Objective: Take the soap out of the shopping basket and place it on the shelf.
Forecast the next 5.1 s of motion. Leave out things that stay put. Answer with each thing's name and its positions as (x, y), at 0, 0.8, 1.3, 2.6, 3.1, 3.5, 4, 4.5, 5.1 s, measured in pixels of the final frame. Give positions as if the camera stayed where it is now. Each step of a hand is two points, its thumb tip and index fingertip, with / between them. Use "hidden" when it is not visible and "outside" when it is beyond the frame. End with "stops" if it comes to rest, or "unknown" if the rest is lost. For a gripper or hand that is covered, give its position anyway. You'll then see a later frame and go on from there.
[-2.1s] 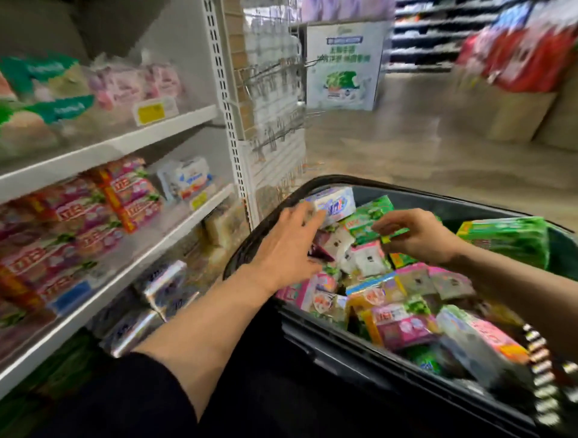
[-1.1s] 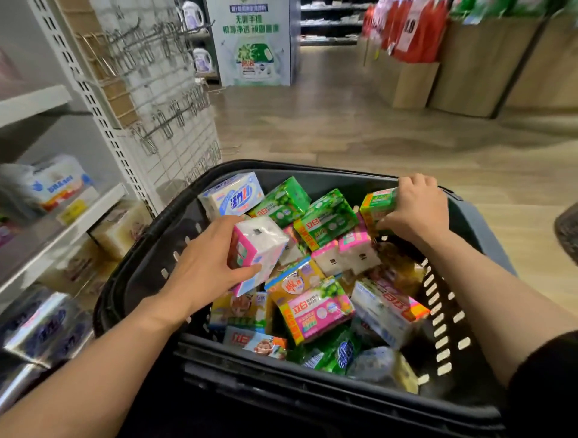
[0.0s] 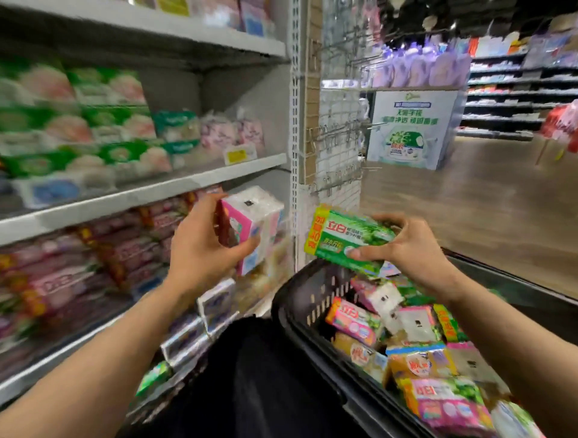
green Liby soap pack: (350, 239) (64, 413) outside (59, 435) (59, 435) (59, 435) hidden hidden hidden
pink Liby soap pack: (251, 226) outside outside outside (63, 292) (184, 238) (189, 233) (188, 245) (192, 248)
left hand: (260, 238)/(236, 214) outside outside outside (26, 377)/(40, 319) (89, 366)/(92, 313) (142, 340)/(134, 295) (143, 343)/(131, 303) (292, 255)/(297, 245)
right hand: (352, 258)/(363, 226) (90, 423)/(85, 369) outside/(44, 429) outside (84, 298)/(99, 273) (193, 246)/(200, 217) (202, 239)/(194, 215) (211, 247)/(187, 234) (367, 274)/(357, 253)

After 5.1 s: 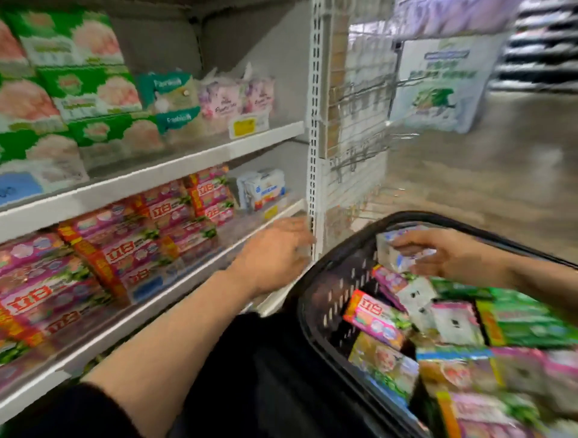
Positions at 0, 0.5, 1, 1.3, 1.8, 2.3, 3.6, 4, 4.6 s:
white and blue soap pack: (399, 249) (436, 248) (422, 248) (422, 249) (418, 258) (373, 217) outside outside outside
green Liby soap pack: (526, 322) (547, 315) (543, 316) (546, 322) (551, 325) (503, 241) outside (61, 426) (67, 422)
left hand: (307, 255)/(313, 241) (426, 276)/(416, 235) (420, 274)/(399, 247) (418, 270)/(405, 238) (423, 273)/(410, 241) (370, 241)/(344, 190) outside outside outside
right hand: (404, 277)/(390, 251) (545, 343)/(544, 304) (543, 339)/(573, 305) (541, 341)/(558, 290) (541, 341)/(567, 298) (514, 261)/(512, 228) outside/(88, 386) (92, 408)/(94, 394) (95, 406)/(101, 408)

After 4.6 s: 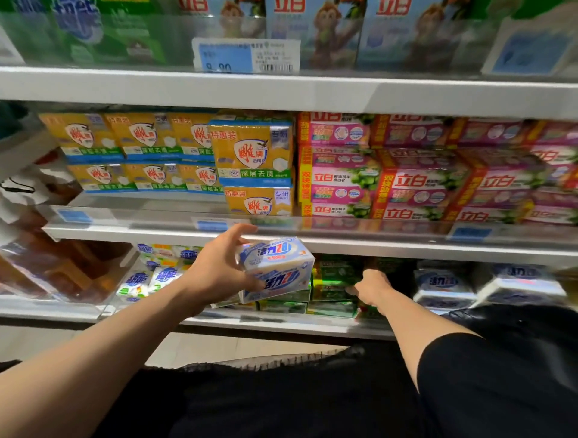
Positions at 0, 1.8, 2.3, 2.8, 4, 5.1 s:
white and blue soap pack: (277, 268) (456, 279) stops
green Liby soap pack: (337, 278) (391, 275) stops
pink Liby soap pack: outside outside outside outside hidden (549, 248)
pink Liby soap pack: outside outside outside outside outside (400, 240)
left hand: (262, 287)/(261, 229) (345, 288)/(378, 244) (502, 287)/(519, 246) outside outside (380, 270)/(373, 203)
right hand: (355, 285)/(357, 289) (474, 284)/(467, 282) outside unknown

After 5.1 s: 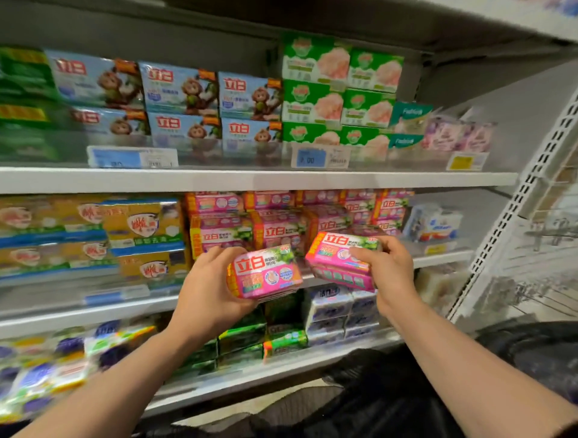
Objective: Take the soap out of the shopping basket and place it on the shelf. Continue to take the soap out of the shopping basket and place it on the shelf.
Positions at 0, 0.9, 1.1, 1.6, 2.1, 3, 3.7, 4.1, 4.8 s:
pink Liby soap pack: (343, 259) (374, 217) (377, 224) (363, 220) stops
pink Liby soap pack: (266, 272) (316, 266) (316, 267) (317, 268) (301, 252) (221, 214) (214, 215) stops
left hand: (258, 298)/(246, 250) (312, 284)/(300, 247) (311, 288)/(301, 250) (316, 287)/(302, 254) (308, 274)/(280, 231) (213, 224)/(192, 205) (248, 258)/(231, 221) (384, 277)/(388, 235) outside
right hand: (349, 250)/(366, 251) (373, 224)/(382, 202) (379, 240)/(377, 213) (377, 228)/(363, 200) (368, 226)/(393, 208) (314, 246)/(321, 216) (299, 250)/(303, 221) (449, 264)/(452, 225) outside

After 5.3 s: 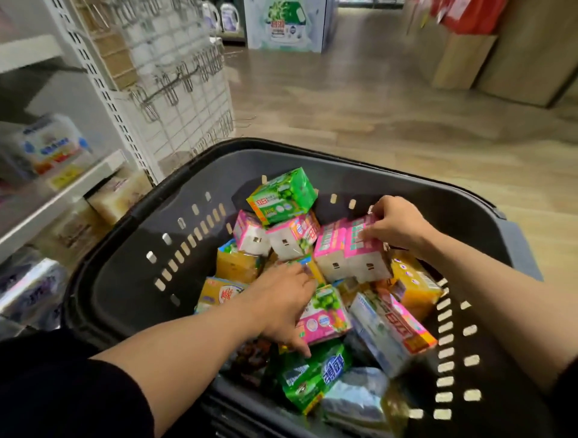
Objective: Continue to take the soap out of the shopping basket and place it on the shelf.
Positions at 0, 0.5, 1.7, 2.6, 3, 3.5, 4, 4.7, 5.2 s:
pink Liby soap pack: (318, 316) (309, 253) outside outside outside outside outside outside outside
pink Liby soap pack: (366, 247) (366, 248) outside outside outside outside stops
left hand: (310, 352)/(309, 287) (304, 285)/(301, 232) outside outside outside outside outside outside outside
right hand: (357, 234)/(373, 223) (359, 249)/(369, 240) (26, 221)/outside (26, 185)/outside outside outside outside (4, 160)/outside outside

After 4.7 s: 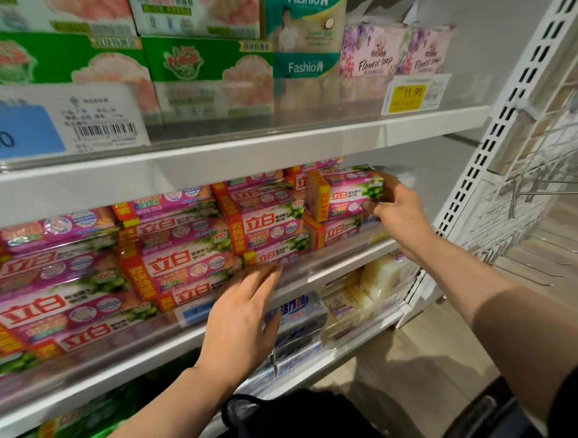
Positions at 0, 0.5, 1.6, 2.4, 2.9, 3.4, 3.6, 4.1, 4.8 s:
pink Liby soap pack: (345, 192) (325, 194) (328, 194) (328, 194) hidden hidden hidden hidden hidden
left hand: (273, 326)/(273, 276) (270, 318)/(274, 275) (276, 320)/(276, 269) outside outside outside outside unknown
right hand: (365, 204)/(367, 170) (354, 204)/(349, 194) (348, 215)/(366, 156) unknown

